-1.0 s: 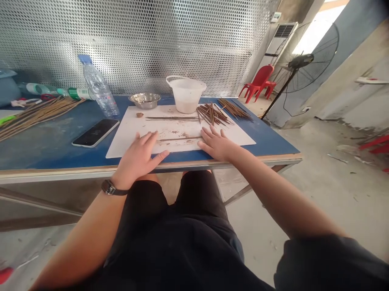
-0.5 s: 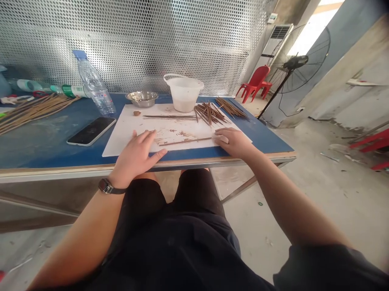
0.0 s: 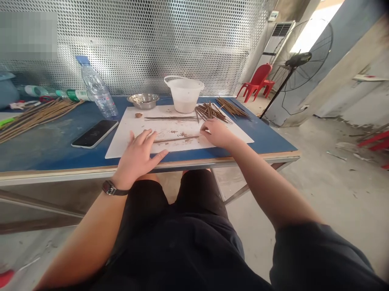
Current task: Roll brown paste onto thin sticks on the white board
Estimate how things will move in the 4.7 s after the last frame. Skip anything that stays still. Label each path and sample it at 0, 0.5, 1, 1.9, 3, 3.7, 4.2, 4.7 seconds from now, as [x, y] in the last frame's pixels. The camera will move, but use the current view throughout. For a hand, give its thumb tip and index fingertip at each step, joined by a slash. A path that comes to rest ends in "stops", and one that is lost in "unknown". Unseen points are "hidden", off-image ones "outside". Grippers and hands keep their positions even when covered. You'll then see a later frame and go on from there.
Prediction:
thin stick coated in brown paste: [177, 139] [174, 143] [175, 138] [174, 139] [173, 143] [177, 143] [179, 131] [183, 131]
left hand: [166, 150]/[159, 132] [166, 151]/[160, 132] [167, 152]/[160, 132] [167, 152]/[155, 133] [165, 150]/[149, 132] [164, 150]/[149, 132] [163, 151]/[148, 132] [171, 143]/[160, 125]
right hand: [201, 131]/[200, 134] [169, 164]/[176, 142] [172, 144]/[180, 132] [186, 146]/[188, 134] [181, 151]/[187, 134] [186, 155]/[192, 137] [193, 122]/[198, 123] [209, 129]/[206, 132]

